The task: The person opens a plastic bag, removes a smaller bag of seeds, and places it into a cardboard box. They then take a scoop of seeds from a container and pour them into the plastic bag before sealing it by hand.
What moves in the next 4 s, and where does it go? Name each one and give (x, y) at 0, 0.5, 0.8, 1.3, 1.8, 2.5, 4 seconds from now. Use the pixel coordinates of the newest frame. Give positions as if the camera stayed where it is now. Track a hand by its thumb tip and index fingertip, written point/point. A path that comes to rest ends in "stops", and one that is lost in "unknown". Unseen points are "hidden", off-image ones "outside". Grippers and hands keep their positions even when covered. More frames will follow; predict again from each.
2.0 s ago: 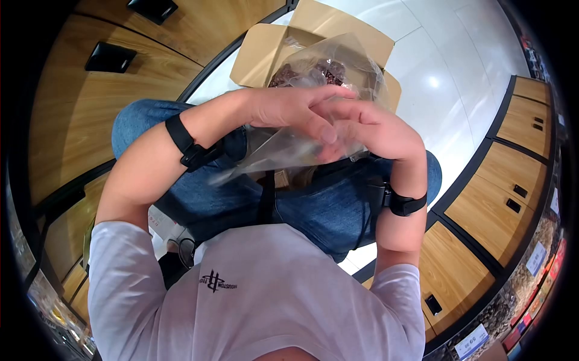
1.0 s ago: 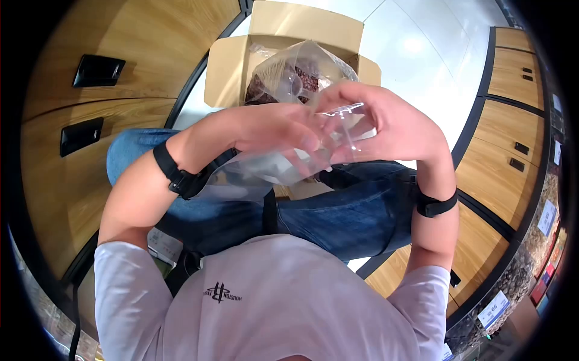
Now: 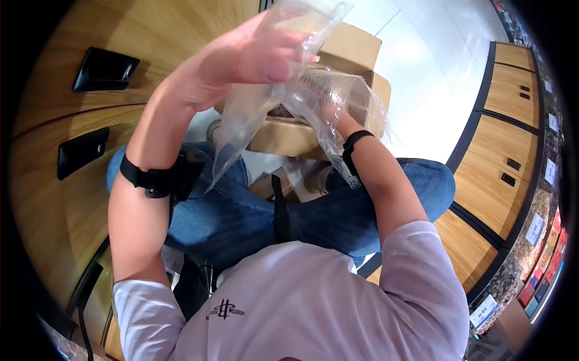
small clear zip bag: (267, 77) (282, 90) (278, 96) (280, 91) (263, 87) (251, 93) (275, 70)
large plastic bag of red beans: (330, 104) (329, 114) (329, 110) (332, 116) (313, 109) (321, 107) (351, 92)
left hand: (298, 77)/(323, 17) (342, 61)/(348, 15) (325, 52)/(345, 18) (349, 44)/(339, 18) (307, 44)/outside (305, 61)/(315, 24) (323, 50)/(310, 21)
right hand: (319, 113)/(323, 107) (349, 97)/(351, 95) (347, 98)/(349, 97) (332, 98)/(333, 100) (322, 98)/(325, 95) (288, 142)/(296, 109) (358, 82)/(353, 77)

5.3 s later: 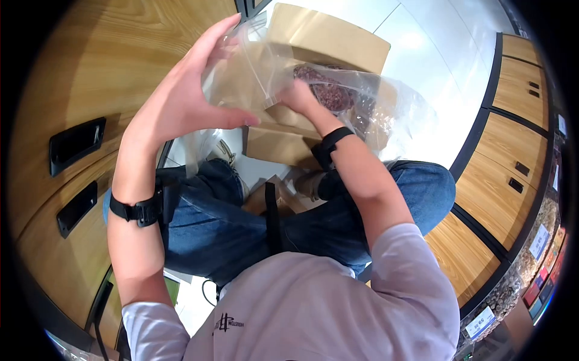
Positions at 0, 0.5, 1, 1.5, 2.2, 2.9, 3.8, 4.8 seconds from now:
small clear zip bag: (240, 77) (249, 84) (207, 61) (164, 75) (197, 156) (193, 161) (179, 163) (338, 126)
left hand: (252, 116)/(241, 17) (250, 118)/outside (229, 112)/(158, 0) (216, 131)/outside (192, 186)/(188, 105) (185, 201)/(189, 118) (185, 198)/(178, 111) (318, 158)/(328, 21)
right hand: (276, 97)/(280, 93) (279, 72)/(277, 52) outside (277, 72)/(274, 68) (200, 128)/(200, 120) (193, 116)/(193, 109) (203, 113)/(204, 112) (417, 113)/(415, 97)

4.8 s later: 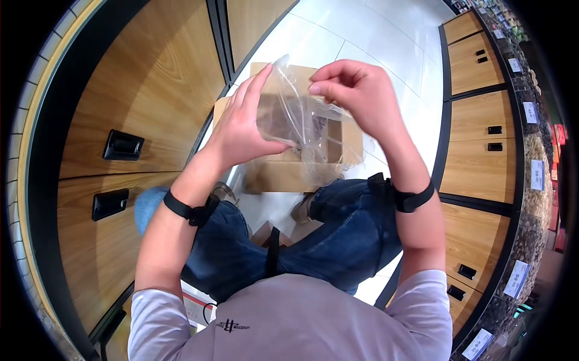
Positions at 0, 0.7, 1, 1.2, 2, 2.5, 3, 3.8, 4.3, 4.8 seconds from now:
small clear zip bag: (289, 113) (259, 93) (227, 72) (226, 72) (216, 72) (216, 76) (223, 77) (247, 102) (267, 115) (260, 125)
large plastic bag of red beans: (321, 140) (321, 140) (321, 140) (321, 140) (316, 132) (298, 127) (297, 127) (304, 129) (308, 133) (299, 140)
left hand: (287, 138)/(270, 64) (266, 121)/(240, 57) (242, 95)/(199, 47) (240, 96)/(199, 47) (233, 90)/(191, 47) (236, 89)/(193, 45) (239, 91)/(196, 47) (268, 109)/(226, 53) (285, 124)/(243, 62) (282, 142)/(235, 78)
right hand: (315, 84)/(315, 80) (299, 60)/(286, 55) (273, 102)/(274, 101) (257, 121)/(259, 119) (279, 105)/(278, 104) (276, 86)/(284, 87) (284, 90)/(291, 90) (331, 153)/(333, 149) (323, 160)/(327, 159) (316, 157)/(319, 138)

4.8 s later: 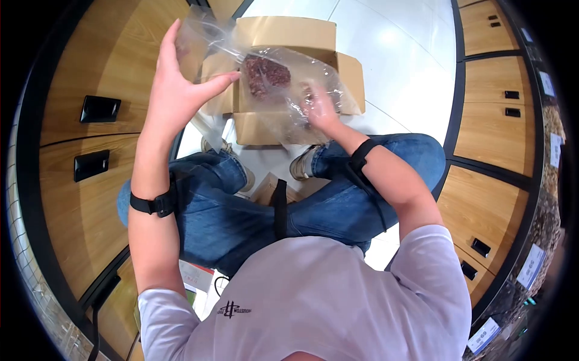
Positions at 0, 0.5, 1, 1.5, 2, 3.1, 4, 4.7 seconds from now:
small clear zip bag: (210, 59) (212, 31) (224, 20) (212, 28) (215, 21) (242, 12) (253, 7) (247, 5)
large plastic bag of red beans: (289, 88) (291, 88) (292, 86) (297, 79) stops
clear plastic scoop: (294, 95) (283, 90) (300, 95) (278, 86) (271, 82) (287, 79) (304, 67) (314, 63)
left hand: (234, 71)/(181, 21) (236, 44)/outside (242, 24)/outside (226, 32)/(183, 4) (231, 30)/outside (264, 21)/outside (270, 17)/outside (259, 19)/outside
right hand: (306, 103)/(308, 82) (288, 103)/(301, 103) (317, 109)/(327, 107) (295, 99)/(308, 101) (277, 93)/(289, 93) (305, 97)/(315, 95) (337, 87)/(342, 82) (351, 77)/(356, 72)

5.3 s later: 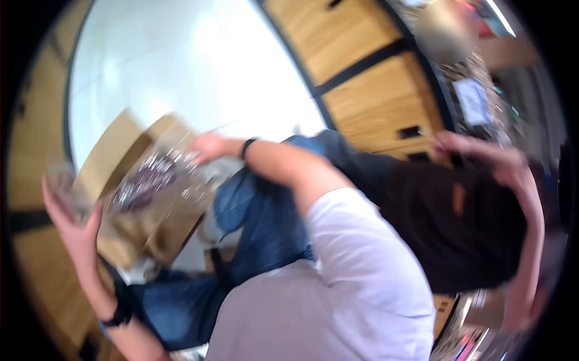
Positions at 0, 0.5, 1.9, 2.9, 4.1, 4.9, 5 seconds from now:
small clear zip bag: (72, 194) (55, 196) (34, 235) (31, 205) hidden hidden hidden
clear plastic scoop: (158, 170) (154, 172) (154, 166) (143, 166) (130, 176) (135, 173) (134, 172)
left hand: (95, 200)/(49, 174) (85, 214)/(27, 177) unknown
right hand: (195, 163)/(192, 150) (182, 177)/(177, 160) (178, 163)/(185, 149) (160, 166)/(156, 147) (149, 180)/(152, 159) (151, 176)/(155, 160) (152, 176)/(156, 160)

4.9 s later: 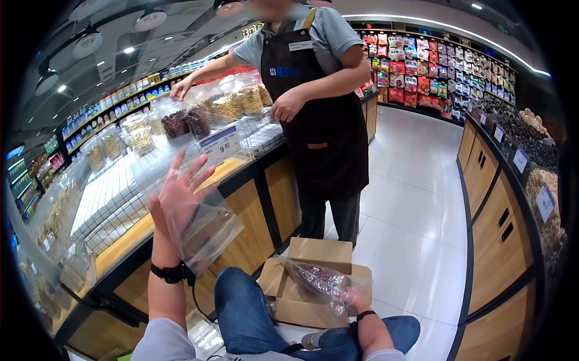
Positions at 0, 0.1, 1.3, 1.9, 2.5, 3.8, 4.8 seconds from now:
small clear zip bag: (199, 226) (202, 227) (213, 237) (217, 249) (218, 245) (236, 247) (300, 267)
clear plastic scoop: (329, 283) (330, 282) (328, 283) (328, 284) (329, 284) (356, 306) (404, 312)
left hand: (151, 193)/(187, 148) (155, 196)/(189, 150) (176, 207)/(207, 167) (184, 217)/(206, 180) (187, 214)/(211, 181) (212, 226)/(238, 203) (294, 282)/(313, 230)
right hand: (336, 293)/(344, 290) (336, 294)/(345, 291) (336, 296)/(345, 292) (337, 296)/(345, 294) (337, 295)/(346, 294) (368, 320)/(378, 321) (412, 335)/(419, 336)

